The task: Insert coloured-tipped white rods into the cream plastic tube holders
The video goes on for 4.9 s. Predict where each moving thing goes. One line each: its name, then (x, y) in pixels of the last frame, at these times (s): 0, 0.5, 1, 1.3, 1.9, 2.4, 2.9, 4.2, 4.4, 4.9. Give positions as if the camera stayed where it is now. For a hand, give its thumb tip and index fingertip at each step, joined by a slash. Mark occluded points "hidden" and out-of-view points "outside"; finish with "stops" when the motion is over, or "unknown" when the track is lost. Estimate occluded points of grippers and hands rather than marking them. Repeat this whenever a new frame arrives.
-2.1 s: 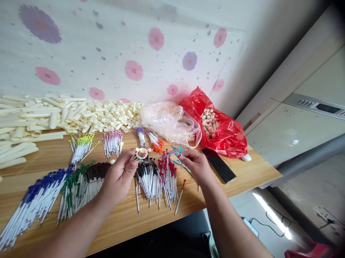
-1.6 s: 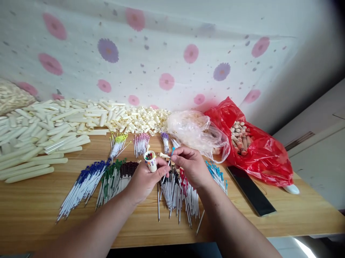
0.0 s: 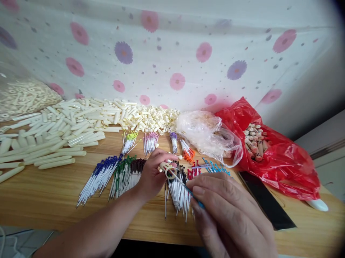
cream slotted tube holder: (168, 169) (171, 167) (179, 167) (180, 167) (180, 169) (180, 170) (179, 174) (177, 171) (179, 170) (177, 167)
light-blue-tipped white rod: (187, 188) (187, 177) (194, 173) (195, 174) (194, 176) (192, 177) (191, 176) hidden hidden hidden
left hand: (176, 164)/(179, 160) (179, 169)/(178, 156) (175, 169)/(179, 160) (176, 170)/(179, 160) (177, 172)/(179, 161) (176, 175)/(182, 165) (178, 178)/(185, 173) (178, 176)/(183, 166) (177, 175)/(181, 161) (172, 167)/(177, 157)
right hand: (194, 206)/(190, 195) (192, 186)/(188, 178) (199, 176)/(195, 171) (202, 180)/(196, 175) (199, 178)/(194, 175) (198, 179)/(199, 181) (198, 179)/(194, 182) (195, 176)/(191, 181) (195, 175)/(192, 181) (195, 179)/(191, 174)

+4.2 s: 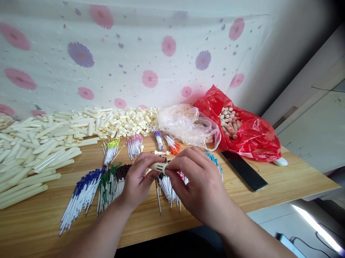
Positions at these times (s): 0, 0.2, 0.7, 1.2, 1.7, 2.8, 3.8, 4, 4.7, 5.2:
cream slotted tube holder: (158, 168) (159, 167) (157, 164) (157, 165) (150, 168) (133, 200) (97, 146) (93, 143) (100, 146) (110, 148)
left hand: (158, 172)/(163, 162) (157, 172)/(161, 158) (153, 166)/(155, 155) (152, 167)/(155, 157) (145, 181)/(158, 170) (134, 209)/(147, 197) (99, 146)/(106, 141) (95, 145)/(102, 140) (103, 147)/(111, 144) (112, 151)/(115, 148)
right hand: (170, 168)/(168, 173) (171, 167)/(170, 173) (172, 171)/(166, 167) (173, 175)/(167, 173) (179, 202)/(181, 213) (163, 206)/(159, 204) (175, 176)/(168, 172) (168, 168)/(160, 165) (165, 154)/(159, 153) (160, 152)/(158, 155)

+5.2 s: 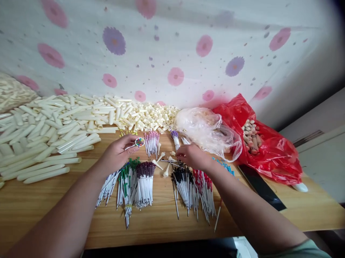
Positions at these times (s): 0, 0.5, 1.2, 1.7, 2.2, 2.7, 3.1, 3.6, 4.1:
cream slotted tube holder: (139, 143) (146, 149) (148, 154) (146, 153) (147, 152) (150, 153) (150, 151) (165, 177) (194, 194)
cream plastic plunger cap: hidden (171, 146) (152, 154) (149, 153) (156, 148) (160, 150) (159, 143) (174, 150) (201, 161)
left hand: (142, 146)/(142, 143) (145, 152)/(147, 149) (148, 155)/(151, 151) (147, 155)/(150, 152) (146, 155)/(150, 149) (147, 155)/(152, 153) (148, 155)/(147, 162) (171, 170)/(172, 176) (200, 187)/(200, 193)
right hand: (180, 155)/(178, 157) (171, 149)/(168, 146) (154, 163)/(150, 151) (149, 160)/(145, 149) (157, 153)/(155, 145) (160, 154)/(159, 152) (159, 147)/(158, 138) (171, 162)/(172, 145) (213, 174)/(204, 156)

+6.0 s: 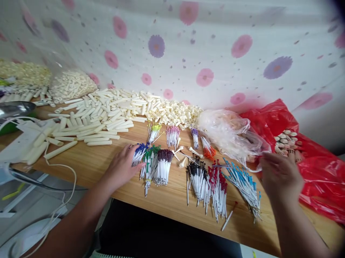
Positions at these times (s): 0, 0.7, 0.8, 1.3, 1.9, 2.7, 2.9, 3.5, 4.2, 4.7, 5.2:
bunch of dark-blue-tipped white rods: (139, 153) (137, 152) (135, 153) (134, 151) (121, 146) (114, 151) stops
bunch of green-tipped white rods: (150, 165) (150, 165) (150, 165) (150, 165) (150, 165) (142, 159) (139, 157) (136, 162) stops
bundle of maroon-tipped white rods: (163, 166) (173, 165) (175, 170) (169, 175) (190, 161) (199, 160) (199, 160) (207, 156) (179, 165) (174, 170) (171, 181)
left hand: (142, 160)/(138, 146) (150, 162)/(148, 147) (143, 159)/(141, 146) (134, 157)/(137, 146) (128, 154)/(129, 142) (145, 163)/(154, 157) (142, 165)/(152, 158) (169, 156)/(172, 154) (175, 155)/(184, 157) (175, 163)/(180, 162) (179, 171)/(179, 169)
right hand: (259, 162)/(262, 151) (172, 170)/(168, 169) (173, 173)/(170, 173) (165, 179)/(165, 179) (193, 167)/(186, 156) (198, 169)/(198, 155) (197, 170)/(198, 155) (204, 164)/(206, 151) (189, 170)/(183, 160) (182, 170)/(177, 170) (179, 176)/(180, 182)

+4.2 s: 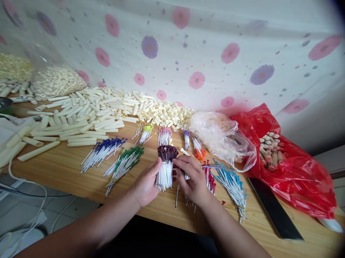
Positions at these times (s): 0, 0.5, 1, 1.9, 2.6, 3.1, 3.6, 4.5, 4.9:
bundle of maroon-tipped white rods: (166, 167) (162, 170) (159, 182) (154, 179) (152, 179) (152, 178) (152, 178) (147, 171) (148, 170)
left hand: (163, 157)/(173, 159) (162, 164)/(168, 163) (166, 173)/(167, 171) (165, 169)/(160, 163) (159, 170)/(157, 168) unknown
right hand: (177, 172)/(170, 162) (170, 172)/(164, 172) (167, 178)/(167, 184) (158, 192)/(160, 192) (156, 202)/(160, 203) (157, 208)/(160, 210) (156, 213)/(158, 216) (159, 220)/(164, 222) (197, 198)/(200, 202)

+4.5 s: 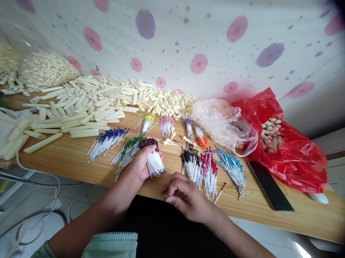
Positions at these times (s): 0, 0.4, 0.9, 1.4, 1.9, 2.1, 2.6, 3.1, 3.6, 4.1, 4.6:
bundle of maroon-tipped white rods: (153, 158) (152, 157) (160, 158) (161, 159) (162, 161) (162, 153) (162, 156) (161, 157) stops
left hand: (158, 148)/(157, 147) (167, 154)/(161, 144) (173, 161)/(166, 139) (171, 163)/(167, 143) (175, 169)/(171, 146) (172, 158)/(168, 140) (170, 158)/(166, 141) (153, 160)/(155, 148) (102, 122)/(104, 119) (116, 101)/(117, 102) (111, 103)/(113, 100)
right hand: (169, 199)/(173, 200) (202, 179)/(205, 182) (231, 184)/(235, 186) (249, 188)/(253, 188) (250, 186)/(252, 187) (268, 184)/(268, 182) (294, 193)/(293, 193) (287, 175)/(289, 172) (206, 144)/(204, 142) (152, 112)/(151, 113) (135, 102)/(138, 101)

